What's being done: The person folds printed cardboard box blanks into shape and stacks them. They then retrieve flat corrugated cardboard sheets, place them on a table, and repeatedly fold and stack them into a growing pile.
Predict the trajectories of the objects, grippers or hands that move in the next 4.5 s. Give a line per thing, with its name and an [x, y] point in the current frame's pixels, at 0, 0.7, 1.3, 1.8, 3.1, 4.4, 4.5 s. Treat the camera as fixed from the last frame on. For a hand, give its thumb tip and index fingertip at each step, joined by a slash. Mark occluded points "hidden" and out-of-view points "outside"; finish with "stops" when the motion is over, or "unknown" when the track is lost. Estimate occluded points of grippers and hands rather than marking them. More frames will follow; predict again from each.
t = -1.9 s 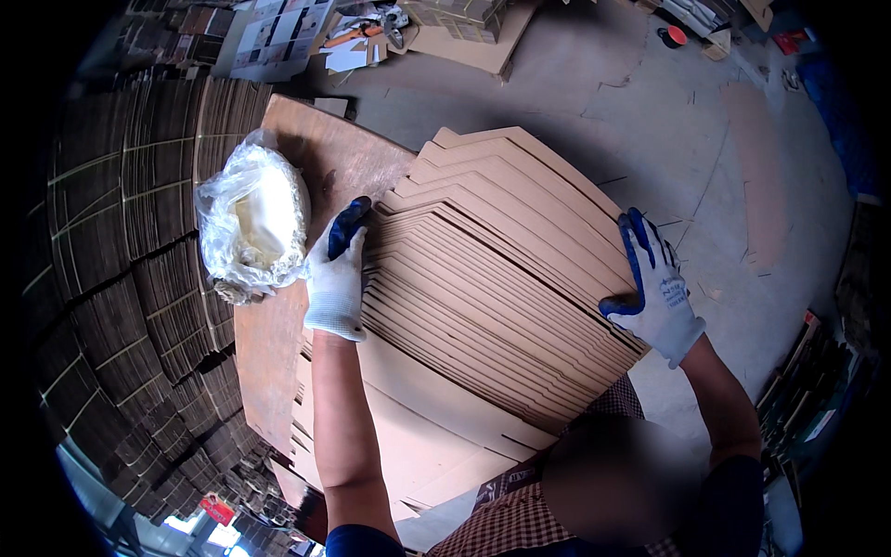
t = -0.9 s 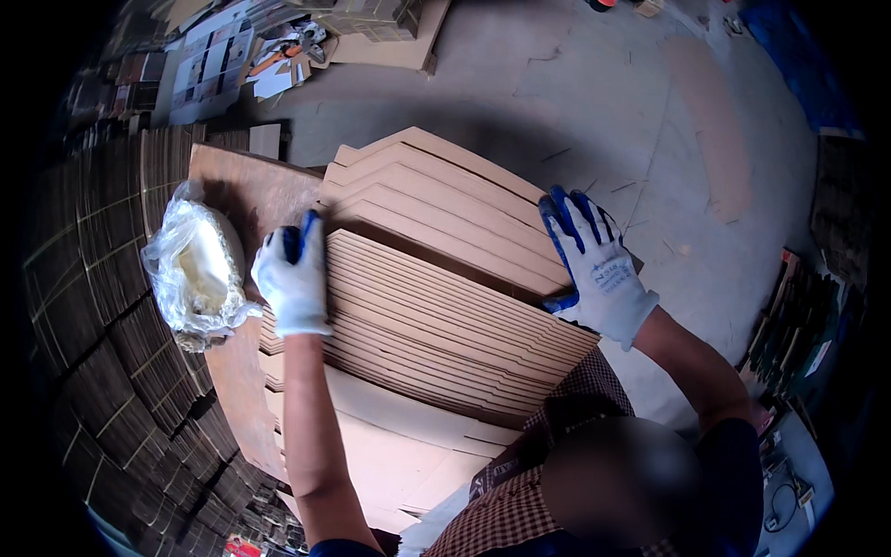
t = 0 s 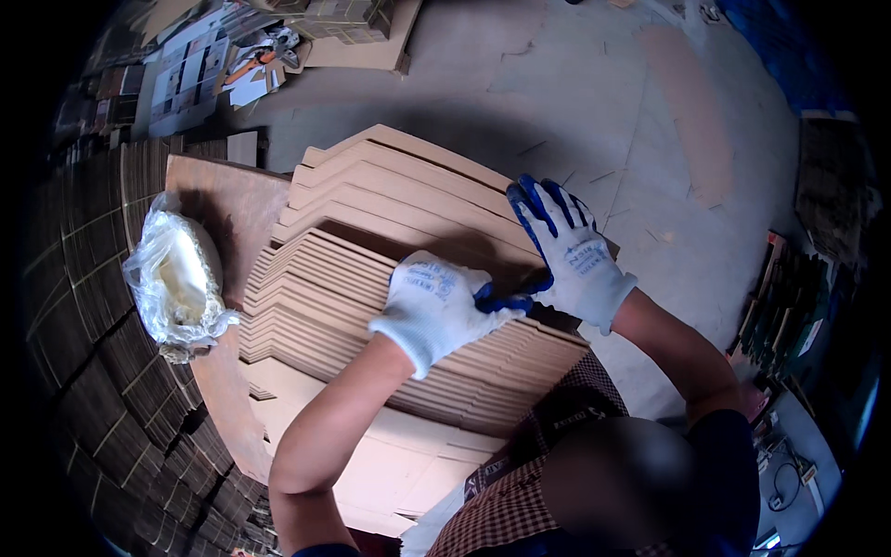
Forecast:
fanned stack of brown cardboard sheets: [418, 281] [419, 281] [420, 281] [421, 284] [397, 294] stops
left hand: [518, 313]/[472, 301] [493, 317]/[479, 294] [476, 304]/[476, 283] [419, 312]/[422, 279] [314, 279]/[285, 250] [262, 258]/[264, 252] [263, 252]/[268, 252]
right hand: [523, 286]/[518, 191] [523, 289]/[520, 192] [521, 290]/[524, 191] [518, 288]/[518, 195] [517, 293]/[507, 215] stops

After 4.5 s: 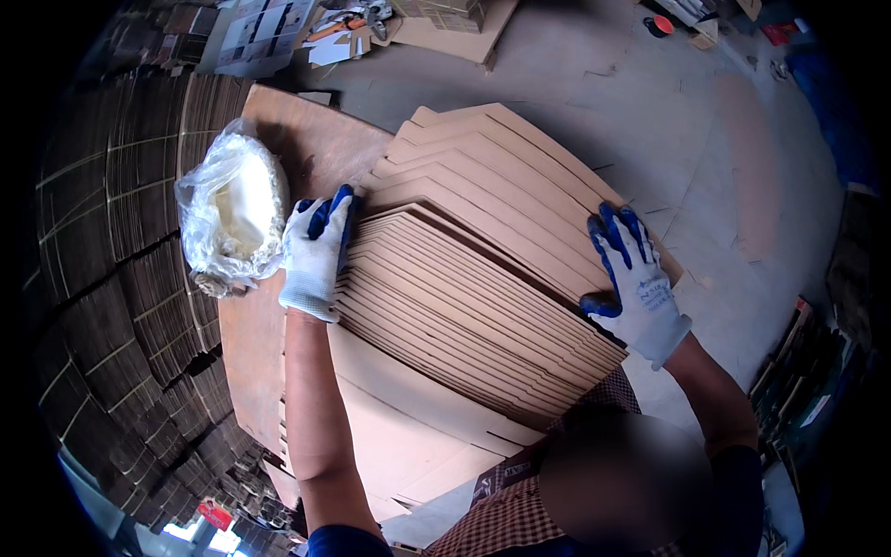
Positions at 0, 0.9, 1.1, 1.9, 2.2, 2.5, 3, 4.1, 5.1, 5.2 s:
fanned stack of brown cardboard sheets: [476, 270] [500, 268] [496, 269] [491, 268] [492, 269] [493, 268] [496, 270] [495, 268] [477, 268] [470, 272]
left hand: [342, 201]/[344, 203] [546, 309]/[537, 278] [565, 327]/[536, 302] [558, 312]/[531, 292] [549, 310]/[533, 296] [544, 313]/[541, 292] [531, 318]/[550, 285] [545, 352]/[571, 329] [460, 305]/[455, 269] [370, 257]/[353, 229]

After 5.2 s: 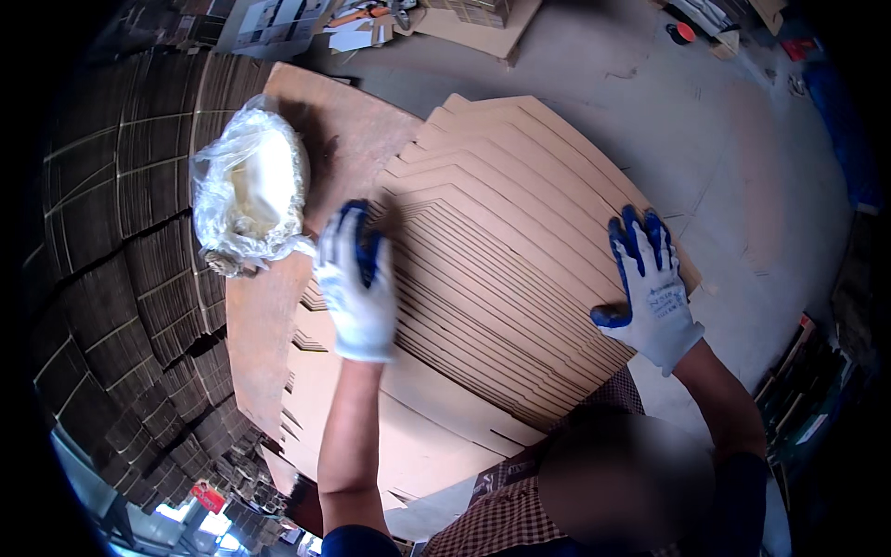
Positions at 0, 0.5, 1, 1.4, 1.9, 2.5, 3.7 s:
fanned stack of brown cardboard sheets: [493, 265] [488, 262] [499, 264] [514, 258] [505, 263] stops
left hand: [391, 244]/[375, 214] [352, 234]/[356, 205] [374, 199]/[366, 219] [448, 229]/[429, 209] [563, 346]/[561, 308] [581, 325]/[559, 313] [550, 304]/[554, 315]

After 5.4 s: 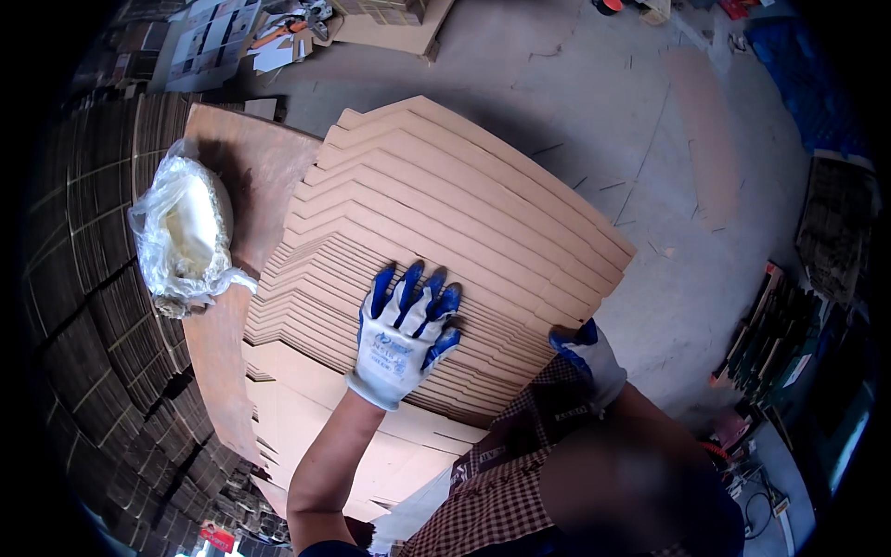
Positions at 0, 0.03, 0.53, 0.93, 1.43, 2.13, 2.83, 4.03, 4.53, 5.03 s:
fanned stack of brown cardboard sheets: [437, 262] [438, 261] [445, 248] [451, 225] [447, 230] [429, 237] [420, 230] [437, 229] [437, 228] [428, 233]
left hand: [454, 330]/[460, 289] [453, 331]/[460, 290] [471, 324]/[475, 271] [503, 311]/[501, 269] [536, 331]/[539, 292] [554, 316]/[551, 291] [286, 227]/[281, 200] [283, 212]/[275, 193] [328, 218]/[307, 183] [253, 226]/[258, 208]
right hand: [563, 331]/[568, 304] [558, 334]/[562, 306] [568, 326]/[568, 301] [627, 278]/[640, 246] [556, 286]/[562, 259] stops

